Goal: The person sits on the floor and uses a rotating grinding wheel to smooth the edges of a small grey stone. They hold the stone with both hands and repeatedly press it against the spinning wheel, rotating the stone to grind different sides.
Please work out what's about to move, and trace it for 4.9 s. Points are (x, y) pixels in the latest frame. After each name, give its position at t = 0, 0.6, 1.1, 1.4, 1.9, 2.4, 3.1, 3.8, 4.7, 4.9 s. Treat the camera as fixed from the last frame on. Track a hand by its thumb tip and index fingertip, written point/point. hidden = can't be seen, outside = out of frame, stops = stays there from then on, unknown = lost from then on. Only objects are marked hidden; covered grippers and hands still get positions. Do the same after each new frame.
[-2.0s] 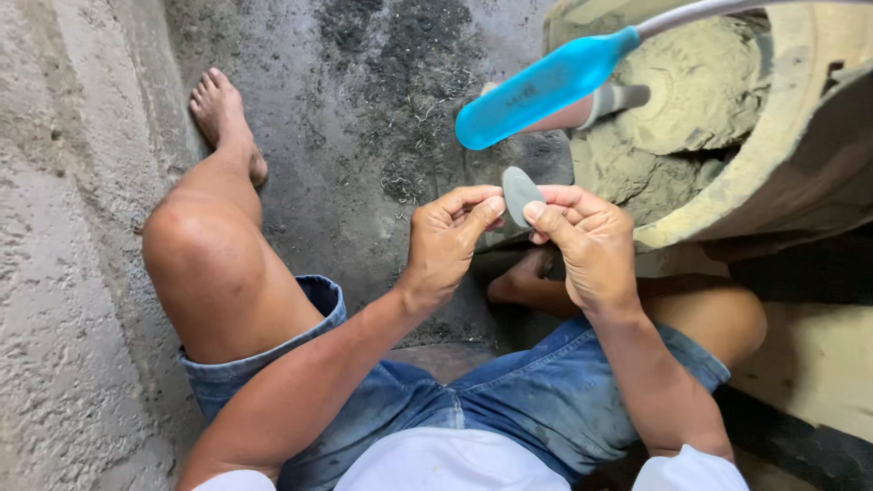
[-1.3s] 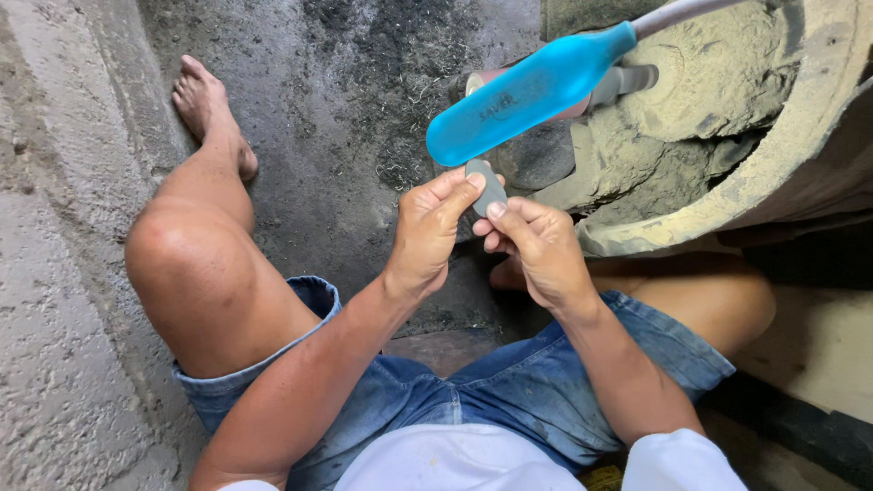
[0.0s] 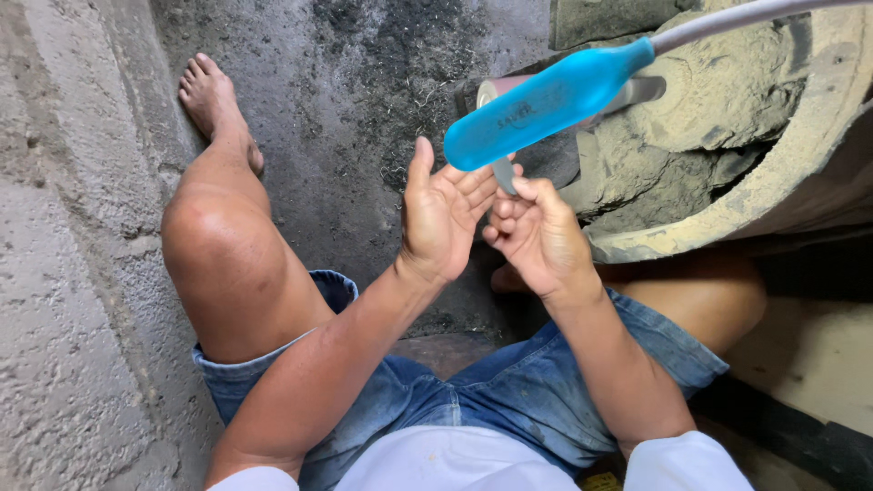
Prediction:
small grey oval stone: (503, 175) (486, 175) (507, 201) (500, 195) (497, 184) (512, 169) (504, 169) (494, 173) stops
left hand: (421, 138)/(502, 143) (437, 143)/(493, 146) (492, 187)/(484, 163) (486, 181)/(476, 170) (461, 157)/(502, 159) (415, 124)/(520, 141) (417, 131)/(513, 135) (413, 133)/(509, 136) (412, 126)/(501, 134) (408, 122)/(503, 132)
right hand: (519, 175)/(500, 189) (493, 191)/(482, 191) (510, 209)/(497, 226) (510, 203)/(485, 226) (510, 193)/(494, 203) (521, 158)/(506, 174) (512, 160)/(500, 174) (504, 161)/(492, 175) (499, 151)/(489, 168) (500, 155)/(488, 172)

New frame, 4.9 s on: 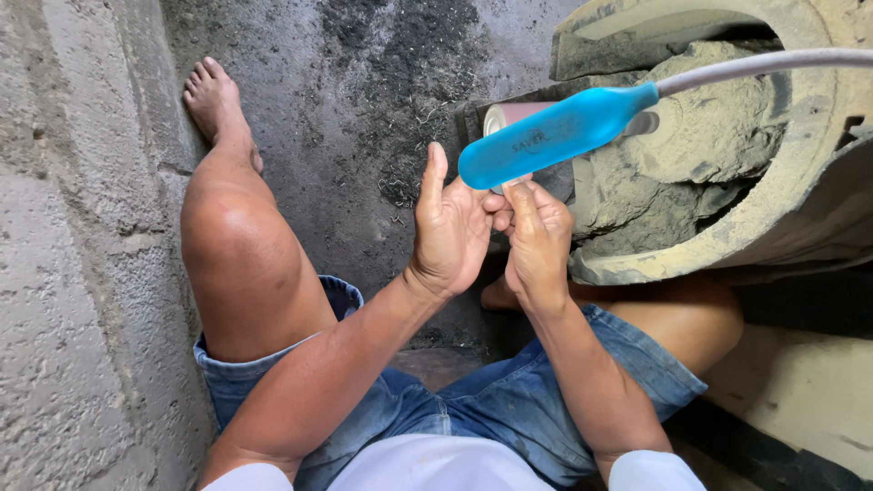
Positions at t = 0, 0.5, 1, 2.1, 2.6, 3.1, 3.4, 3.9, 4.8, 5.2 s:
left hand: (428, 140)/(516, 155) (437, 160)/(521, 164) (437, 150)/(521, 154) (439, 151)/(528, 160) (430, 144)/(531, 154) (418, 149)/(517, 158) (423, 149)/(515, 161) (426, 148)/(523, 159) (429, 148)/(516, 157) (433, 160)/(524, 162)

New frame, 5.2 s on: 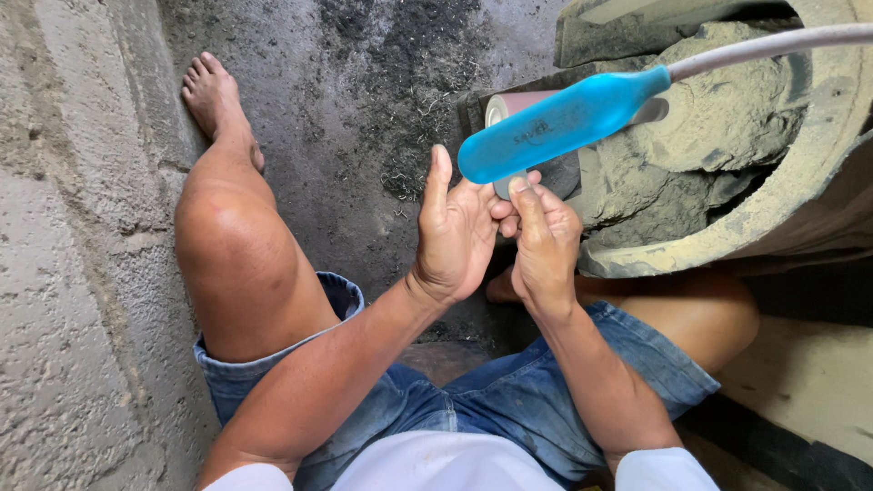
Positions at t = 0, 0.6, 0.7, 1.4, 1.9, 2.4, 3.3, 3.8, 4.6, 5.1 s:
small grey oval stone: (506, 185) (498, 184) (501, 186) (501, 189) (514, 196) (520, 185) (509, 168) hidden hidden (487, 198)
left hand: (434, 150)/(529, 150) (424, 143)/(519, 145) (429, 151)/(522, 152) (420, 157)/(524, 152) (512, 189)/(524, 167) (489, 161)/(514, 160) (498, 147)/(516, 138) (508, 184)/(506, 126) (519, 199)/(521, 133) (471, 208)/(482, 183)
right hand: (517, 180)/(503, 195) (507, 173)/(495, 190) (513, 178)/(500, 194) (512, 184)/(500, 201) (524, 188)/(508, 208) (519, 190)/(525, 185) (518, 172)/(520, 169) (525, 168)/(526, 166) (526, 179)/(530, 178) (490, 210)/(495, 203)

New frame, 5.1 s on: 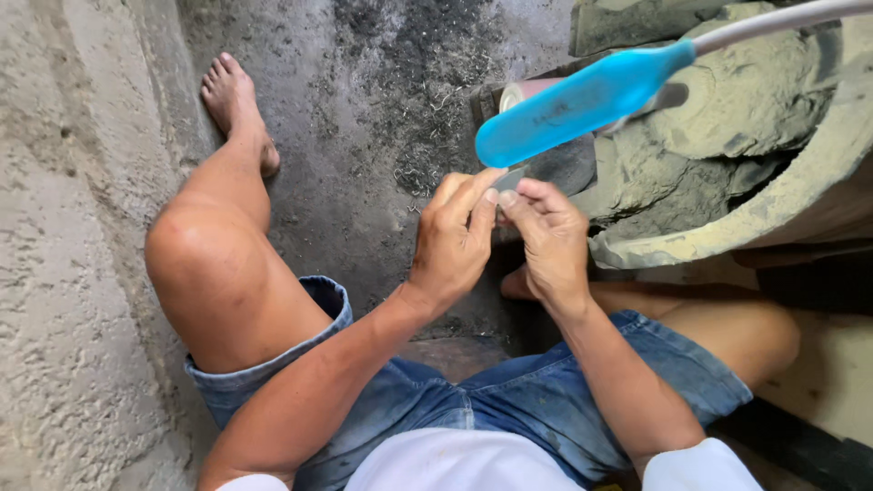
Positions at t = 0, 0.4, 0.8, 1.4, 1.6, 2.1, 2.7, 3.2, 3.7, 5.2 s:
small grey oval stone: (506, 183) (514, 163) (520, 150) (525, 152) (520, 146) stops
left hand: (490, 192)/(502, 167) (503, 177)/(512, 162) (504, 169)/(522, 162) (509, 170)/(536, 164) (504, 164)/(533, 157) (505, 155)/(529, 150) (515, 154)/(535, 150) (523, 156)/(542, 155) (521, 152)/(538, 148) (522, 150)/(536, 150)
right hand: (509, 195)/(513, 188) (503, 177)/(506, 168) (514, 161)/(504, 147) (516, 163)/(504, 148) (515, 156)/(501, 143) (514, 148)/(498, 134) (518, 145)/(501, 134) (517, 155)/(506, 144) (513, 148)/(503, 135) (517, 145)/(504, 132)

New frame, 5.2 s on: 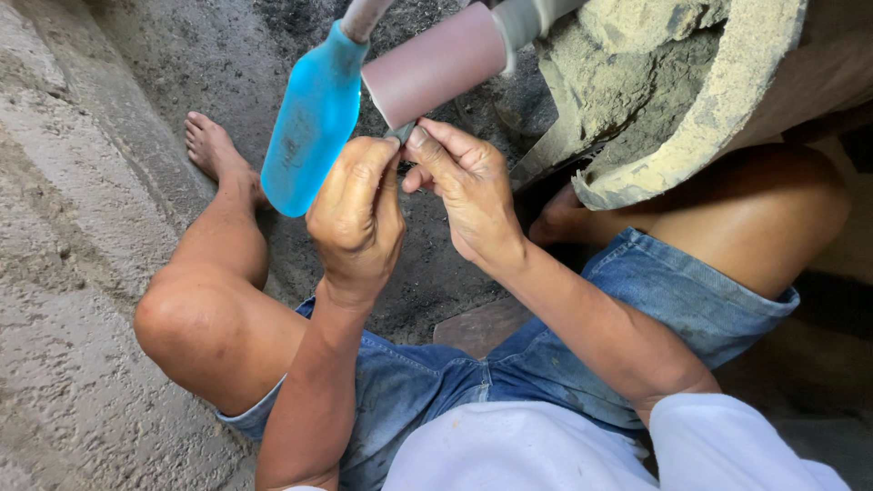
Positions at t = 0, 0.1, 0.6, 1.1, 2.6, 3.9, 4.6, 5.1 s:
small grey oval stone: (400, 134) (400, 134) (403, 152) (408, 137) (434, 164) (425, 133) (424, 137) (427, 140)
left hand: (390, 152)/(403, 147) (388, 154)/(401, 149) (384, 172)/(389, 167) (392, 160)/(403, 153) (410, 167)/(414, 149) (401, 125)/(431, 106) (402, 130)/(431, 117) (407, 133)/(436, 117)
right hand: (408, 134)/(403, 118) (410, 136)/(404, 120) (405, 159)/(403, 141) (418, 138)/(415, 125) (447, 173)/(443, 152) (434, 142)/(432, 143) (433, 150)/(433, 146) (438, 154)/(441, 148)

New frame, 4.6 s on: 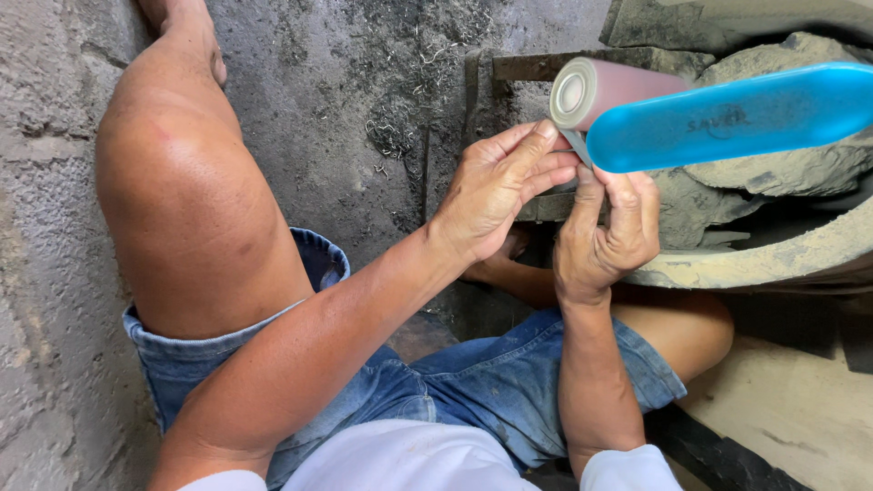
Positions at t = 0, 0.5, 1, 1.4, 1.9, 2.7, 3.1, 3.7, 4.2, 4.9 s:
small grey oval stone: (576, 145) (573, 148) (574, 145) (574, 146) (563, 173) (564, 139) (556, 135) (554, 138) (552, 135) (564, 150)
left hand: (556, 125)/(569, 128) (560, 130)/(571, 131) (558, 121)/(566, 123) (556, 125)/(565, 127) (569, 184)/(559, 155) (541, 152)/(573, 145) (558, 147)/(582, 145) (548, 155)/(562, 151) (556, 151)/(567, 148) (560, 170)/(572, 172)
right hand: (593, 162)/(599, 160) (590, 168)/(598, 165) (588, 163)/(595, 160) (588, 163)/(599, 162) (573, 188)/(587, 180) (559, 140)/(552, 122) (548, 135)/(542, 120) (552, 143)/(542, 128) (551, 141)/(538, 126) (553, 158)/(545, 137)

